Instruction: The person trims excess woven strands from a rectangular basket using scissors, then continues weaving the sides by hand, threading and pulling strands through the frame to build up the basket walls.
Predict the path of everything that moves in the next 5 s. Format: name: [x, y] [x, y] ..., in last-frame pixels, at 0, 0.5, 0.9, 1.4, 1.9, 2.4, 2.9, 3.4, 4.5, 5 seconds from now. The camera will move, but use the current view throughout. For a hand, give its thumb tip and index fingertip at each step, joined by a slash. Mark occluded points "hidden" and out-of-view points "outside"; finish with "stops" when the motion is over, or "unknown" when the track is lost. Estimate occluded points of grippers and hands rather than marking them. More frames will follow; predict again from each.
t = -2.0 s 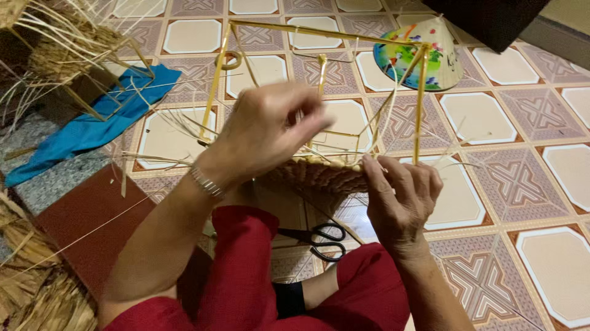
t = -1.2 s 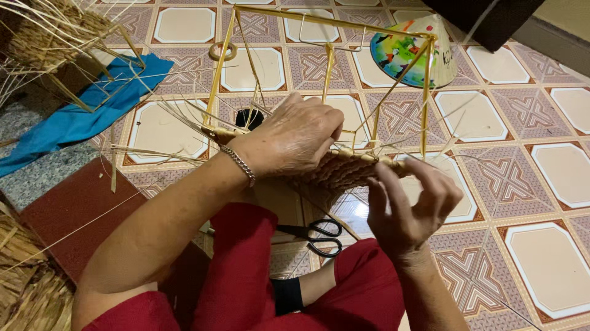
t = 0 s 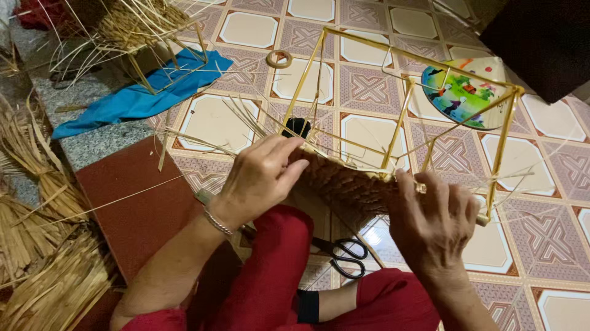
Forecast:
partly woven basket with gold wire frame: [380, 145] [385, 151] [381, 142] [380, 144] [389, 147] [386, 146] [387, 147] [386, 149] [392, 160] [395, 167]
left hand: [303, 164]/[300, 141] [315, 169]/[305, 153] [352, 173]/[342, 146] [344, 115]/[346, 116] [374, 108]/[356, 123] [381, 108]/[371, 123] [340, 149]/[338, 154] [347, 151]/[342, 157] [305, 163]/[301, 158] [344, 186]/[351, 146]
right hand: [396, 186]/[404, 175] [377, 188]/[392, 176] [393, 190]/[392, 163] [384, 197]/[385, 181] [368, 175]/[366, 151] [350, 160]/[362, 154] [366, 152]/[371, 150] [364, 152]/[368, 152] [380, 151]/[385, 157] [372, 160]/[377, 168]

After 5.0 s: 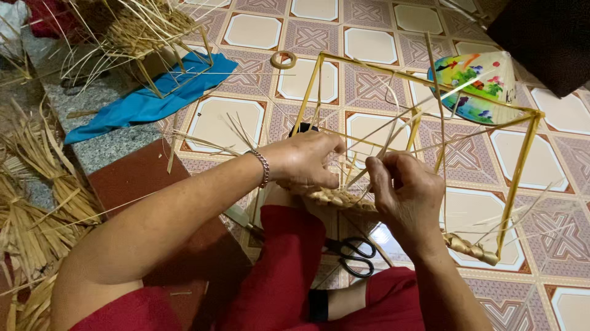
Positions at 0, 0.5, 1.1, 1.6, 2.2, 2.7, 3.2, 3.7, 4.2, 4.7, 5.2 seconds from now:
partly woven basket with gold wire frame: [395, 165] [392, 162] [393, 159] [389, 152] [391, 147] [388, 147] [391, 147] [389, 146] [389, 146] [393, 146] [388, 148]
left hand: [344, 184]/[351, 145] [329, 114]/[331, 114] [338, 93]/[337, 99] [336, 81]/[336, 88] [307, 135]/[316, 110] [280, 167]/[284, 164] [306, 156]/[307, 144] [290, 168]/[326, 137] [294, 159]/[286, 152] [298, 173]/[283, 167] [281, 174]/[274, 177]
right hand: [372, 159]/[376, 166] [375, 154]/[378, 160] [402, 145]/[412, 142] [343, 176]/[346, 166] [338, 155]/[335, 158] [327, 165]/[319, 158] [335, 164]/[348, 143] [334, 162]/[347, 138] [332, 162]/[345, 133] [334, 162]/[348, 139] [327, 169]/[342, 141]

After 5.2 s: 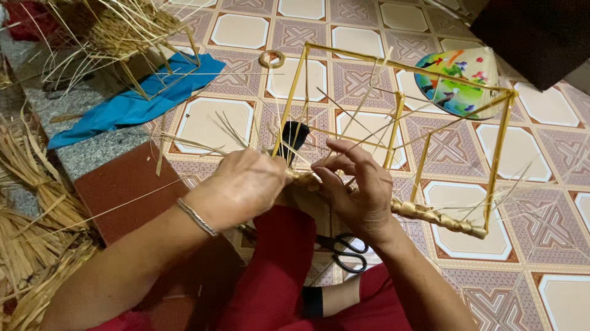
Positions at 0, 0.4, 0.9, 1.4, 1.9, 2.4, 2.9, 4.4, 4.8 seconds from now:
partly woven basket with gold wire frame: [380, 147] [382, 148] [380, 163] [364, 164] [372, 151] [376, 145] [370, 141] [377, 127] [384, 128]
left hand: [273, 176]/[266, 179] [294, 179]/[292, 175] [319, 179]/[309, 171] [301, 181]/[318, 157] [359, 189]/[369, 141] [356, 122]/[352, 102] [319, 161]/[316, 162] [286, 131]/[277, 126] [289, 129]/[284, 131]
right hand: [319, 170]/[333, 142] [323, 162]/[346, 128] [341, 220]/[347, 219] [413, 240]/[439, 234] [406, 205]/[427, 187] [418, 178]/[421, 182] [426, 185]/[413, 192] [521, 179]/[524, 183] [418, 157]/[425, 154]

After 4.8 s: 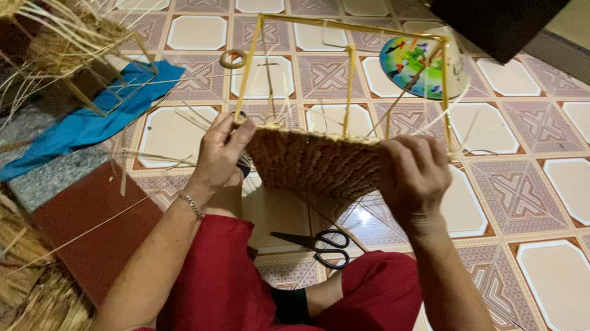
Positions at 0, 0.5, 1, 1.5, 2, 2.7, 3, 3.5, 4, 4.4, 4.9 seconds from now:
partly woven basket with gold wire frame: [343, 115] [349, 99] [351, 83] [368, 60] [358, 88] [378, 119] [373, 126] [377, 132] [380, 130] [376, 128] [378, 121]
left hand: [251, 127]/[249, 130] [228, 111]/[236, 96] [279, 205]/[270, 203] [221, 82]/[212, 59] [312, 95]/[326, 69] [301, 163]/[302, 129] [296, 185]/[297, 163] [286, 159]/[283, 152] [298, 154]/[293, 147] [293, 139]/[288, 137] [259, 127]/[256, 129]
right hand: [379, 139]/[383, 136] [296, 110]/[296, 96] [409, 25]/[412, 15] [510, 105]/[504, 84] [355, 181]/[348, 175] [383, 199]/[390, 196] [376, 171]/[382, 162] [382, 173]/[387, 163] [390, 175]/[389, 169] [373, 190]/[374, 192] [373, 161]/[373, 156]

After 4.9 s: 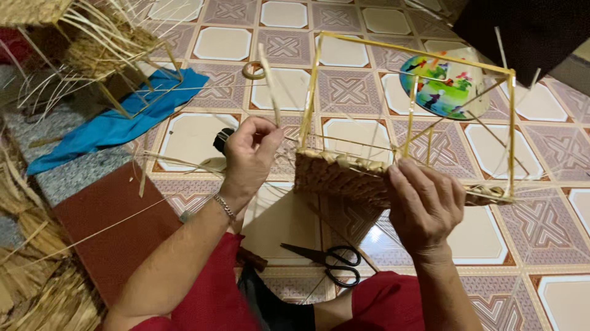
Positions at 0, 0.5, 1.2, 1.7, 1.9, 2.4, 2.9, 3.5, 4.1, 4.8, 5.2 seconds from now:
left hand: [281, 133]/[278, 135] [318, 152]/[307, 152] [332, 138]/[328, 132] [350, 147]/[330, 143] [344, 143]/[334, 144] [329, 137]/[332, 143] [342, 158]/[341, 148] [335, 155]/[332, 154] [332, 153]/[332, 144] [333, 164]/[335, 132] [331, 163]/[333, 132]
right hand: [391, 172]/[392, 167] [392, 168]/[393, 164] [381, 149]/[375, 147] [347, 105]/[348, 109] [347, 115]/[344, 111] [349, 131]/[348, 112] [357, 126]/[366, 112] [387, 133]/[399, 132] [403, 187]/[405, 180] [397, 171]/[395, 155] [381, 152]/[386, 152]

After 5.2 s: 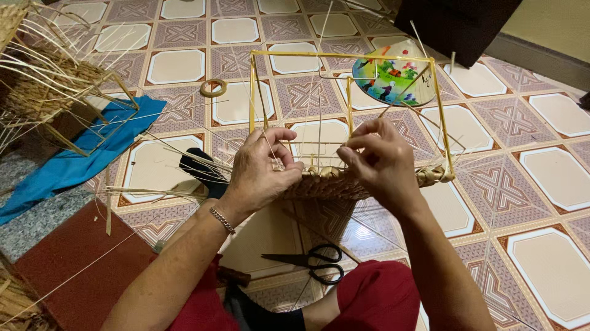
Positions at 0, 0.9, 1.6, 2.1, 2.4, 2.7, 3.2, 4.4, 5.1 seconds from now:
left hand: [297, 168]/[293, 138] [293, 167]/[290, 156] [297, 173]/[292, 170] [299, 171]/[294, 167] [298, 170]/[291, 155] [282, 181]/[263, 150] [325, 189]/[319, 157] [324, 158]/[325, 154] [330, 167]/[325, 170]
right hand: [340, 150]/[345, 150] [330, 150]/[350, 145] [322, 150]/[326, 154] [330, 145]/[332, 154] [328, 146]/[330, 153] [328, 144]/[331, 149] [330, 143]/[329, 142] [374, 136]/[360, 140] [384, 129]/[369, 137]

